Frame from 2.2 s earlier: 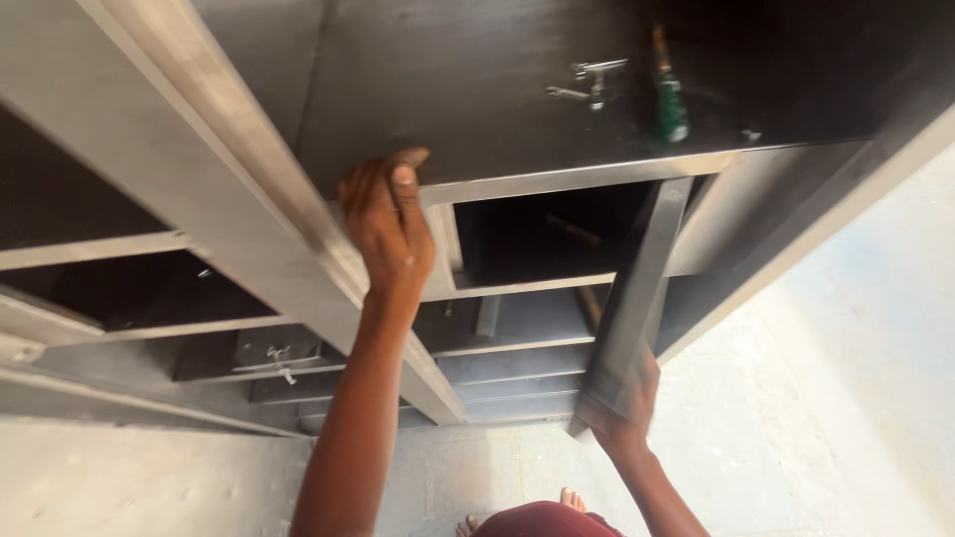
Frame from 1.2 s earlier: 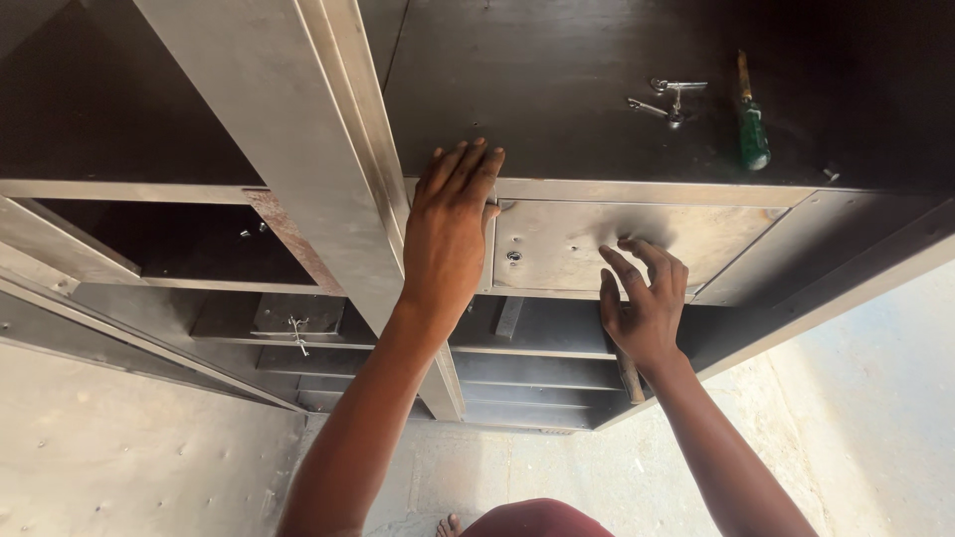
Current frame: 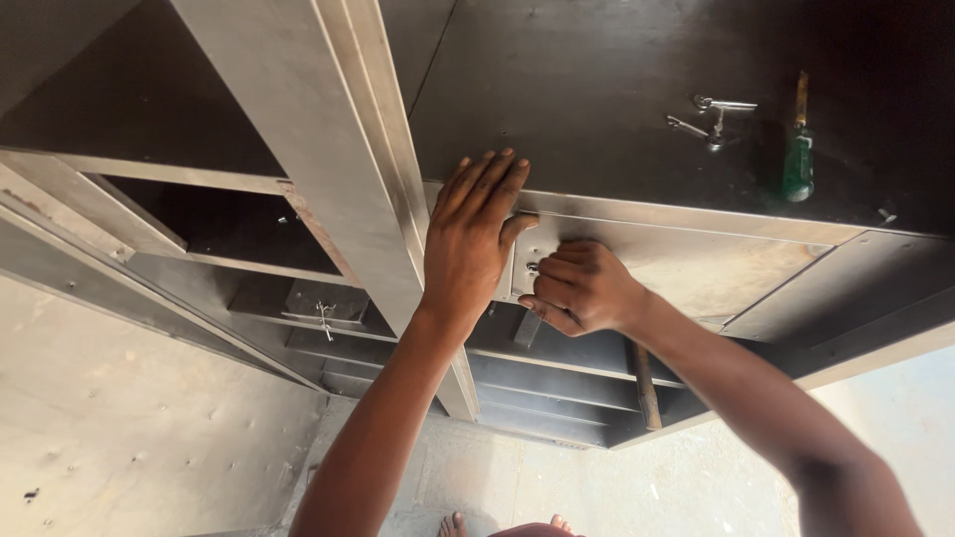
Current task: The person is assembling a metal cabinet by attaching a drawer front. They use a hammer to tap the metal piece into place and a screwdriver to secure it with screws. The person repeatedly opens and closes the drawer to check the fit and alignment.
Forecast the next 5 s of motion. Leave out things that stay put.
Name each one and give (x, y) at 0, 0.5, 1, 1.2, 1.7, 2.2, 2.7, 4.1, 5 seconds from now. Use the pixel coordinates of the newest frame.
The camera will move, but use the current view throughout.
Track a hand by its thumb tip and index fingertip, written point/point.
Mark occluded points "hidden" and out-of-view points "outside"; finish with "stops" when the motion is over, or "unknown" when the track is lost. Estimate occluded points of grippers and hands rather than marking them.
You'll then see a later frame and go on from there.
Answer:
small hinged steel locker door: (657, 273) (657, 273) (657, 273) (657, 273) (657, 273) (657, 273) (657, 273) (639, 277) (823, 378)
wooden-handled hammer: (645, 380) (645, 380) (645, 380) (645, 380) (645, 380) (645, 380) (645, 380) (645, 380) (614, 366)
left hand: (539, 217)/(522, 163) (530, 277)/(508, 244) (509, 326)/(488, 297) (513, 336)/(494, 306) (515, 334)/(498, 307) (525, 299)/(531, 313) (519, 298)/(535, 317) (545, 329)/(509, 299) (498, 306)/(496, 298)
right hand: (527, 295)/(559, 298) (655, 328)/(662, 328) (570, 225)/(602, 169) (573, 230)/(608, 173) (579, 241)/(607, 172) (582, 242)/(605, 172) (582, 240)/(607, 172) (687, 366)/(743, 335) (599, 368)/(617, 320)

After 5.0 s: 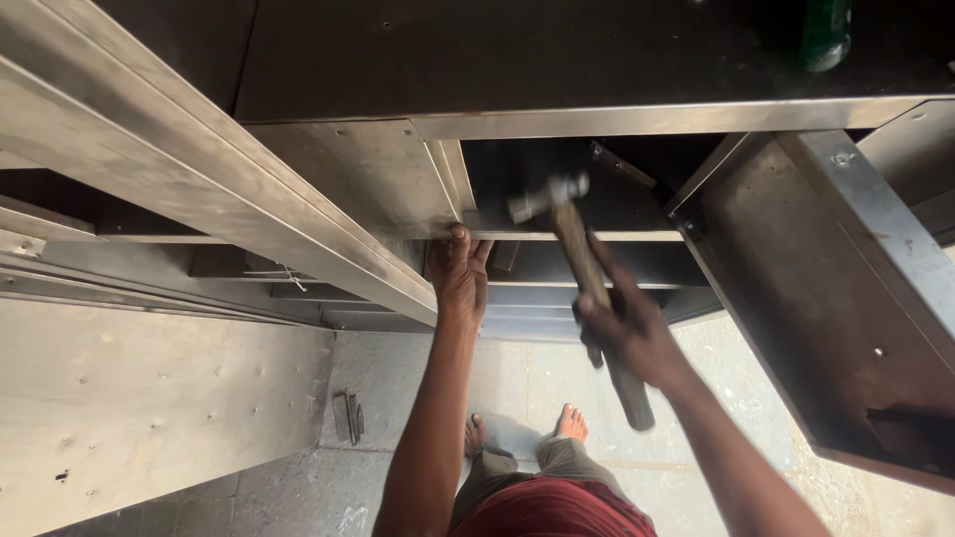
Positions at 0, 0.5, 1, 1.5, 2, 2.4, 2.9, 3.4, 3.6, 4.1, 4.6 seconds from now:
small hinged steel locker door: (836, 298) (836, 298) (836, 298) (836, 298) (836, 298) (836, 298) (836, 298) (836, 298) (836, 298) (836, 298) (748, 300)
wooden-handled hammer: (592, 291) (582, 246) (579, 249) (561, 292) (590, 247) (592, 229) (600, 211) (590, 211) (578, 238) (636, 275) (617, 308)
left hand: (461, 234)/(459, 224) (460, 236)/(461, 241) (458, 238)/(458, 237) (460, 225)/(466, 217) (432, 99)/(415, 71) (414, 69)/(409, 65) (333, 128)/(306, 72) (340, 124)/(319, 86) (339, 124)/(343, 85) (363, 112)/(361, 78) (405, 164)/(414, 118)
right hand: (575, 297)/(594, 234) (571, 227)/(586, 181) (559, 243)/(559, 197) (545, 308)/(563, 252) (570, 182)/(568, 119) (565, 152)/(553, 135) (570, 135)/(546, 140) (564, 148)/(535, 147) (575, 229)/(558, 178) (633, 283)/(626, 240) (663, 335)/(680, 307)

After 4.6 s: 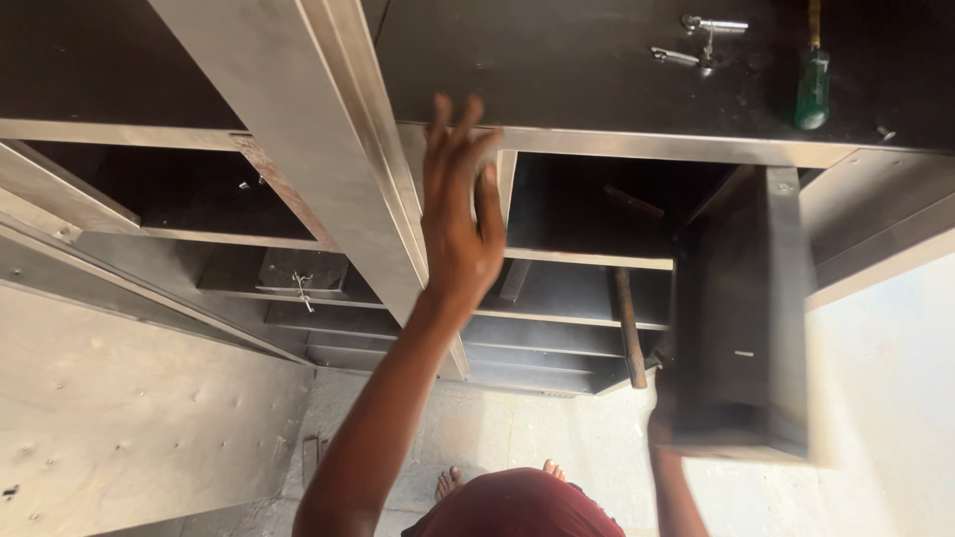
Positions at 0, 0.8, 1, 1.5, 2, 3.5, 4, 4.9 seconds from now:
small hinged steel locker door: (742, 313) (646, 208) (649, 210) (639, 202) stops
wooden-handled hammer: (630, 328) (630, 328) (630, 328) (630, 328) (630, 328) (633, 395) (709, 346) (697, 331)
left hand: (489, 162)/(500, 129) (516, 253)/(504, 237) (510, 240)/(507, 234) (502, 235)/(497, 230) (485, 243)/(492, 235) (518, 278)/(493, 253) (534, 261)/(490, 229) (495, 243)/(478, 255)
right hand: (663, 359)/(677, 334) (579, 286)/(579, 242) (584, 279)/(589, 242) (504, 268)/(535, 251) (584, 327)/(586, 343) (609, 400)/(621, 388) (670, 363)/(690, 354) (651, 318)/(664, 318)

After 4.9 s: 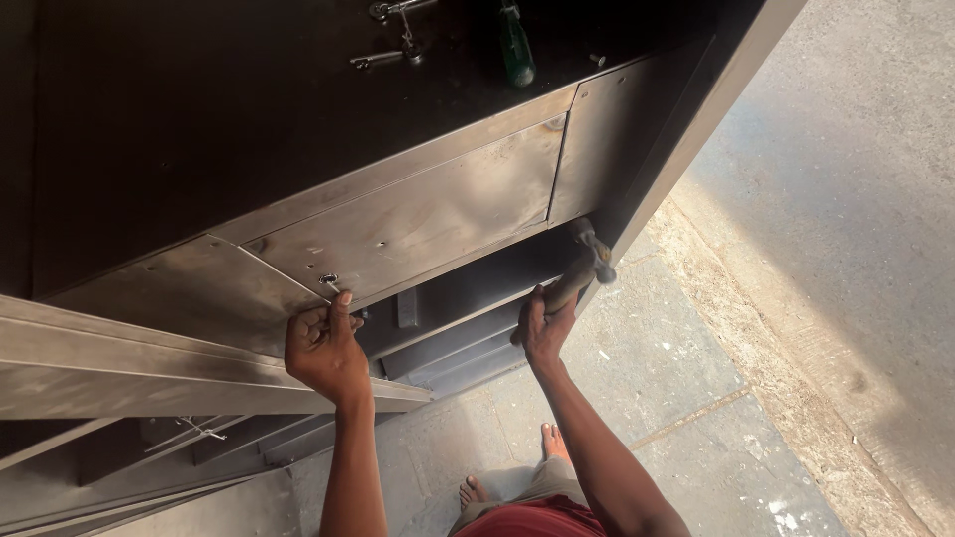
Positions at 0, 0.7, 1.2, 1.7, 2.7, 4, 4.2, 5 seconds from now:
small hinged steel locker door: (421, 212) (421, 212) (413, 215) (481, 278) (629, 257) (616, 223) stops
wooden-handled hammer: (567, 283) (561, 339) (571, 309) (562, 384) (391, 372) (390, 268) (413, 273) (343, 384)
left hand: (344, 294)/(335, 314) (378, 302)/(317, 290) (383, 297)/(311, 295) (476, 388)/(433, 361) (675, 393)/(656, 366) (344, 307)/(329, 300) (341, 301)/(335, 297) (314, 305)/(331, 287)
right hand: (535, 280)/(548, 273) (553, 352)/(559, 348) (562, 305)/(565, 307) (559, 384)/(567, 359) (441, 379)/(454, 326) (428, 249)/(418, 227) (457, 270)/(441, 233) (409, 342)/(413, 318)

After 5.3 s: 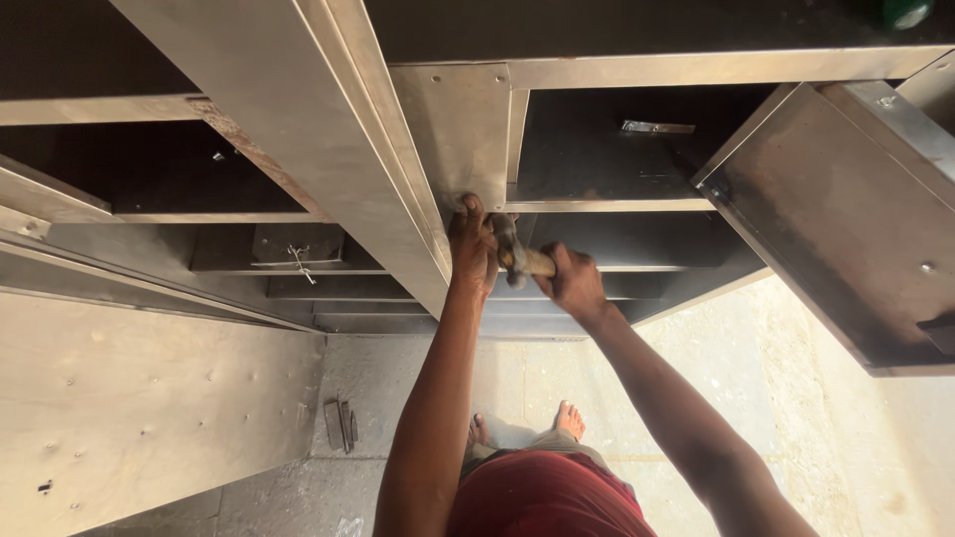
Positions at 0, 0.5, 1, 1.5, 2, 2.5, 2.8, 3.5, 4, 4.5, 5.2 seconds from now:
small hinged steel locker door: (851, 224) (851, 224) (851, 224) (690, 200) (679, 145) stops
wooden-handled hammer: (530, 261) (570, 283) (690, 259) stops
left hand: (469, 204)/(484, 192) (473, 206)/(478, 189) (490, 199)/(483, 205) (475, 201)/(482, 195) (516, 197)/(500, 197) (519, 199)/(487, 183) (508, 198)/(479, 187) (511, 197)/(486, 200) (520, 199)/(494, 203) (514, 192)/(491, 212) (543, 207)/(509, 183)
right hand: (520, 261)/(538, 244) (558, 286)/(575, 271) (716, 265)/(726, 243) (610, 298)/(652, 268) (578, 232)/(584, 182) (572, 225)/(574, 208) (521, 243)/(542, 240) (609, 242)/(610, 238) (610, 273)/(612, 262) (607, 286)/(610, 281) (605, 211)/(585, 200)

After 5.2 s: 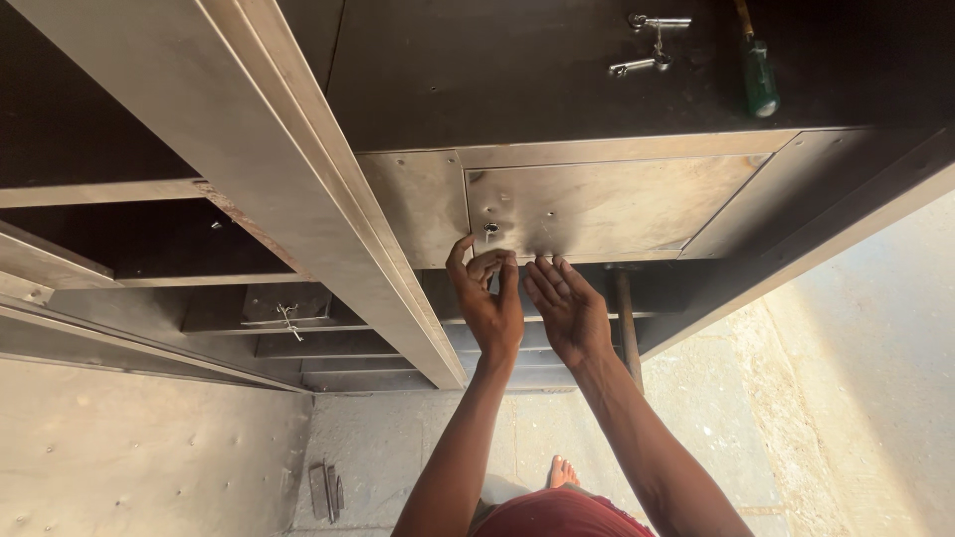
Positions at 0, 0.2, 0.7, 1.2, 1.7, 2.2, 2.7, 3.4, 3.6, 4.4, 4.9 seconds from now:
small hinged steel locker door: (600, 206) (600, 206) (600, 206) (603, 214) (633, 278) (787, 319) (776, 330) (779, 351) (772, 343) (617, 220) (584, 190)
flat steel bar: (498, 288) (498, 288) (503, 327) (507, 360) (453, 402) (599, 192) hidden hidden hidden (511, 374) (512, 306)
left hand: (508, 264)/(478, 244) (482, 305)/(486, 307) (531, 275)/(518, 257) (510, 385)/(506, 379) (470, 440)/(476, 399) (591, 205)/(586, 180) (629, 149)/(632, 153) (640, 167)/(640, 152) (617, 152)/(615, 131) (517, 388)/(506, 392) (528, 318)/(503, 306)
right hand: (567, 266)/(551, 256) (565, 270)/(553, 258) (553, 300)/(541, 285) (706, 257)/(664, 247) (645, 305)/(593, 291) (828, 382)/(790, 354) (869, 448)/(860, 401) (864, 462)/(851, 419) (851, 445)/(829, 407) (570, 355)/(610, 322) (537, 247)/(531, 215)

